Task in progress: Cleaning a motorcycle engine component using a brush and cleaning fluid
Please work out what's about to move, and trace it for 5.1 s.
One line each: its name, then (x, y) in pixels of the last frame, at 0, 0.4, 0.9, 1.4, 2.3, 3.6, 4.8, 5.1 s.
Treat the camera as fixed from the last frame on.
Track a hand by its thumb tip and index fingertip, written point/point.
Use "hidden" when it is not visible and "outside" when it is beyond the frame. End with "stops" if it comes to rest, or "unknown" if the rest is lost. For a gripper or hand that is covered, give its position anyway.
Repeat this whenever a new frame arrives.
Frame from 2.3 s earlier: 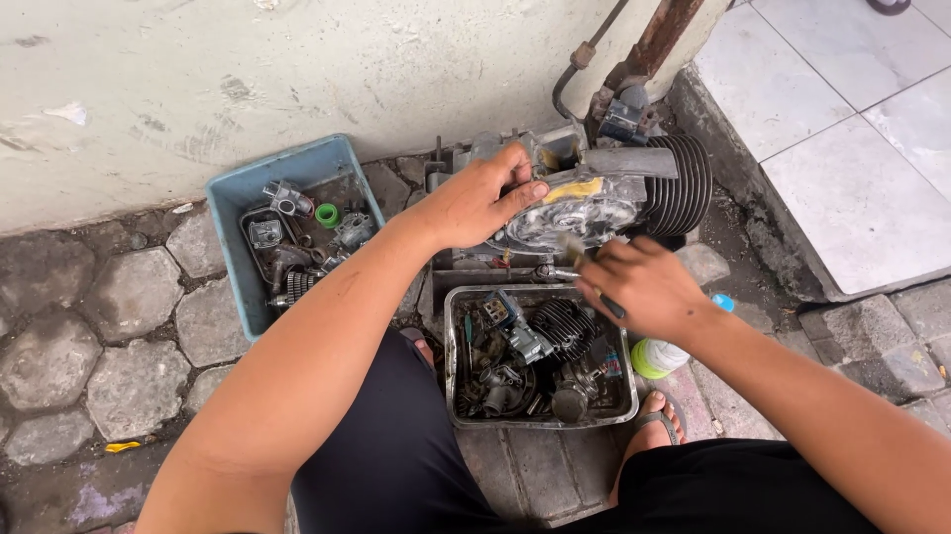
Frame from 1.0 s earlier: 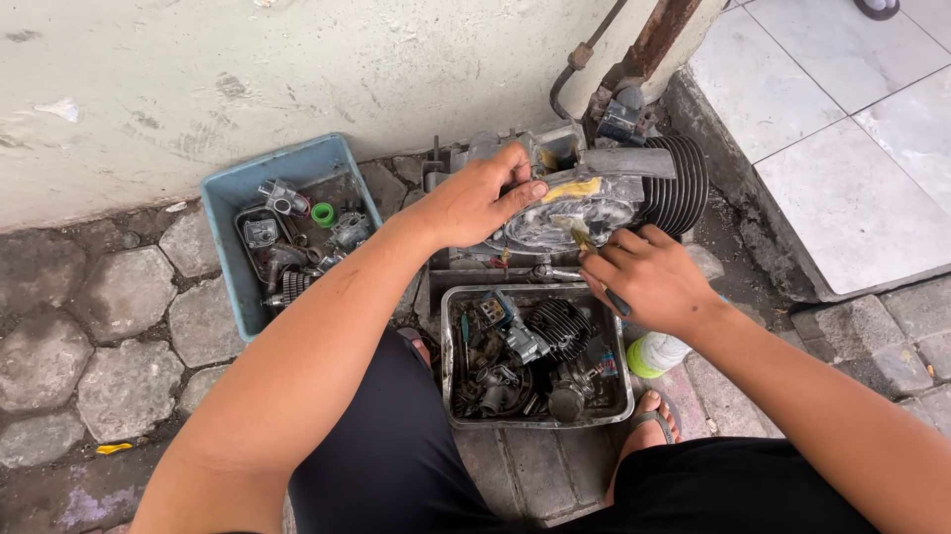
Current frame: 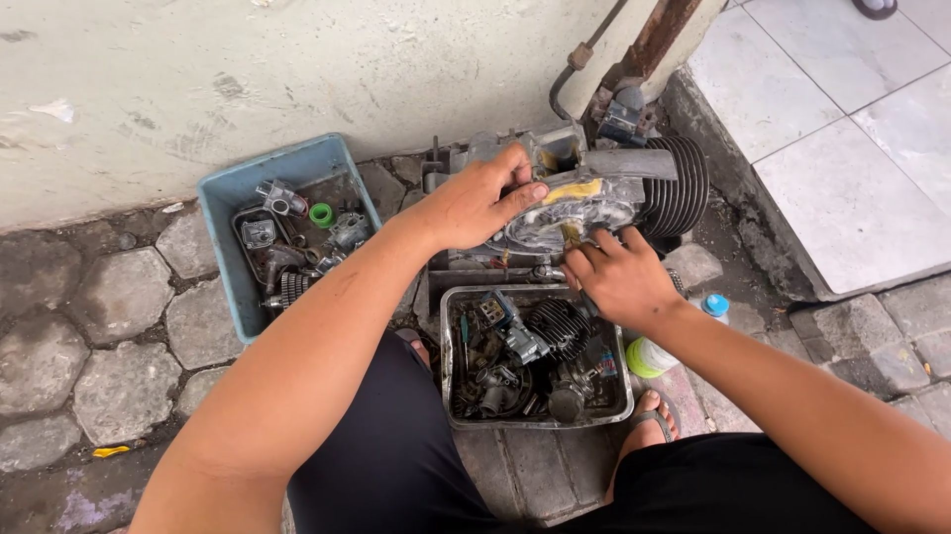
small wooden-handled cleaning brush: (582, 263) (597, 262) (554, 265) (561, 262) (570, 270) (544, 287) (516, 280) (521, 281)
right hand: (565, 270)/(580, 265) (586, 264)/(600, 267) (548, 270)/(556, 265) (549, 264)/(555, 258) (562, 282)/(566, 275) (548, 298)/(544, 286) (517, 294)/(509, 274) (522, 293)/(516, 279)

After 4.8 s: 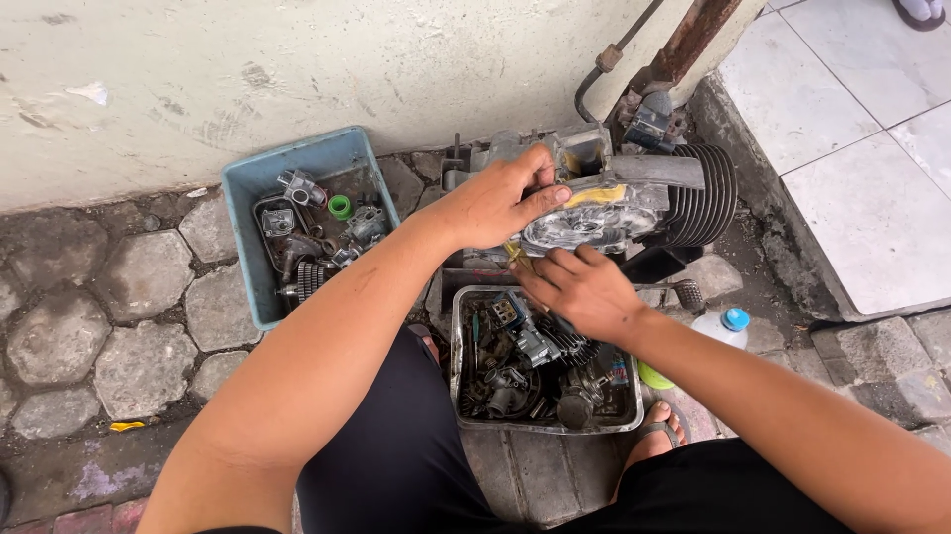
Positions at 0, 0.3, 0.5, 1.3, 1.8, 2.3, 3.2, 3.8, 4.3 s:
small wooden-handled cleaning brush: (532, 282) (537, 283) (559, 283) (619, 268) (612, 272) (630, 274) (626, 271) (619, 267) (649, 271)
right hand: (532, 296)/(525, 276) (537, 295)/(532, 280) (556, 290)/(556, 282) (607, 274)/(620, 275) (602, 280)/(614, 275) (622, 281)/(635, 279) (618, 277)/(627, 278) (612, 282)/(613, 269) (641, 278)/(653, 280)

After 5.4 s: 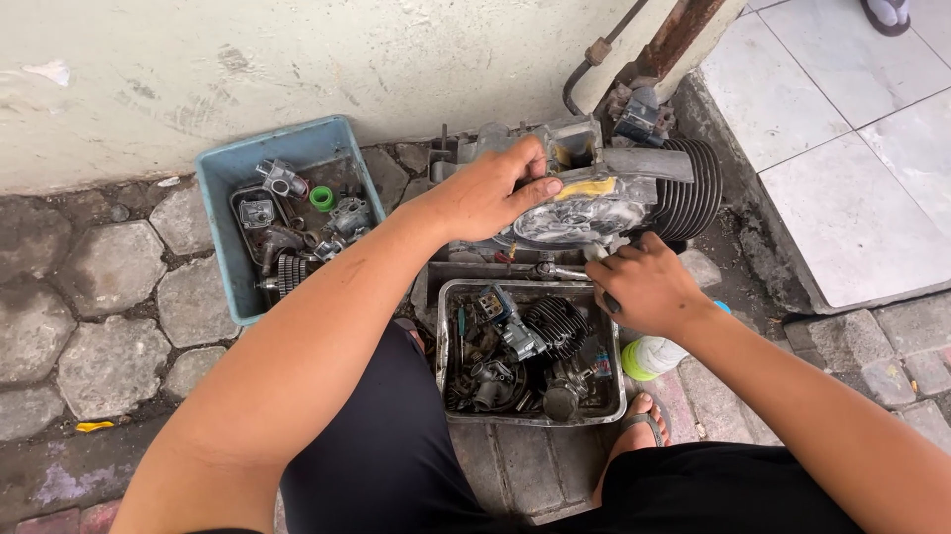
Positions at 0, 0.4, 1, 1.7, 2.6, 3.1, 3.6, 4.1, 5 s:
small wooden-handled cleaning brush: (602, 274) (588, 271) (528, 278) (561, 264) (554, 261) (551, 265) (549, 268) (621, 263) (621, 272)
right hand: (597, 287)/(602, 279) (592, 293)/(580, 288) (522, 281)/(526, 271) (568, 297)/(554, 269) (542, 260)/(550, 255) (541, 263)/(551, 261) (545, 284)/(548, 275) (609, 257)/(622, 256) (620, 283)/(625, 279)

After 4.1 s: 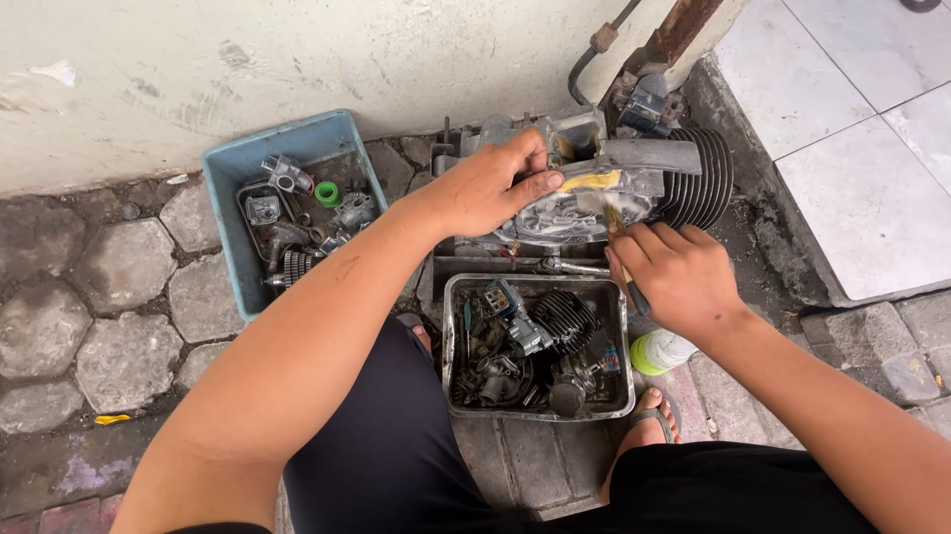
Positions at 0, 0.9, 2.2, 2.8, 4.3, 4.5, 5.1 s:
small wooden-handled cleaning brush: (624, 260) (625, 268) (574, 252) (581, 265) (613, 261) (624, 254) (652, 255)
right hand: (611, 253)/(625, 253) (624, 280)/(629, 275) (567, 270)/(573, 262) (572, 274)/(582, 269) (601, 266)/(612, 264) (620, 260)/(631, 263) (649, 248)/(653, 255)

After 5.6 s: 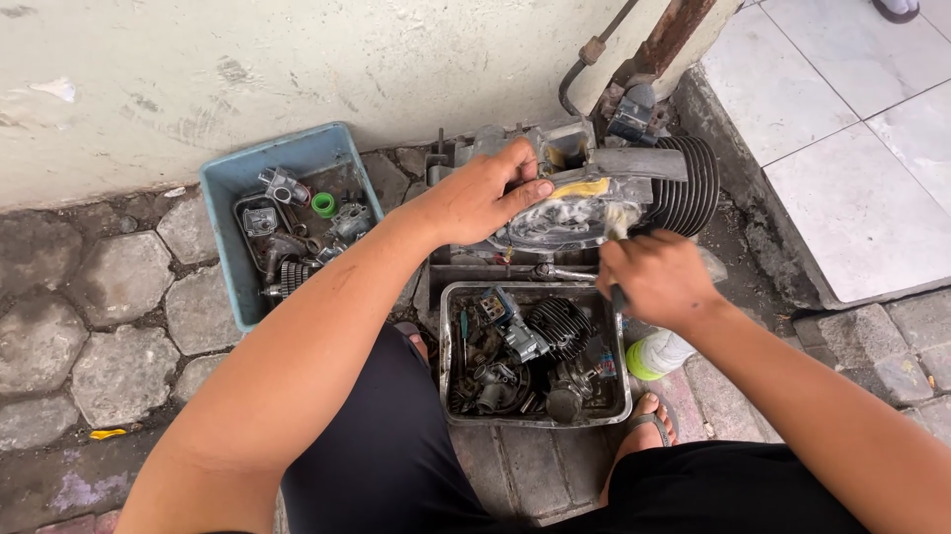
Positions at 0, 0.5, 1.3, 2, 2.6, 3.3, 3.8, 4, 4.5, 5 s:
small wooden-handled cleaning brush: (615, 263) (548, 267) (542, 285) (591, 260) (556, 267) (546, 260) (542, 271) (554, 268) (569, 267) (565, 265)
right hand: (606, 270)/(616, 269) (541, 277)/(550, 269) (538, 292)/(537, 282) (582, 271)/(585, 259) (555, 274)/(560, 269) (538, 266)/(544, 262) (535, 278)/(545, 277) (548, 269)/(555, 267) (559, 272)/(571, 276) (561, 267)/(568, 270)

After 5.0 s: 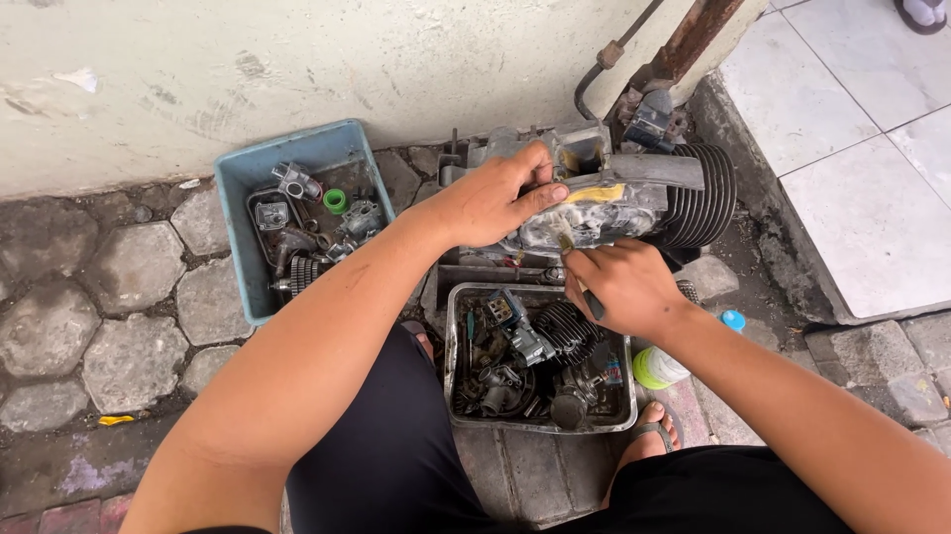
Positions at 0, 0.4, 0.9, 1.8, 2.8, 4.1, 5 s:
small wooden-handled cleaning brush: (578, 270) (586, 263) (619, 265) (628, 268) (639, 264) (656, 264) (568, 279)
right hand: (574, 272)/(581, 275) (576, 271)/(586, 273) (609, 267)/(624, 271) (620, 272)/(635, 275) (630, 263)/(642, 266) (644, 257)/(652, 257) (572, 286)/(572, 284)

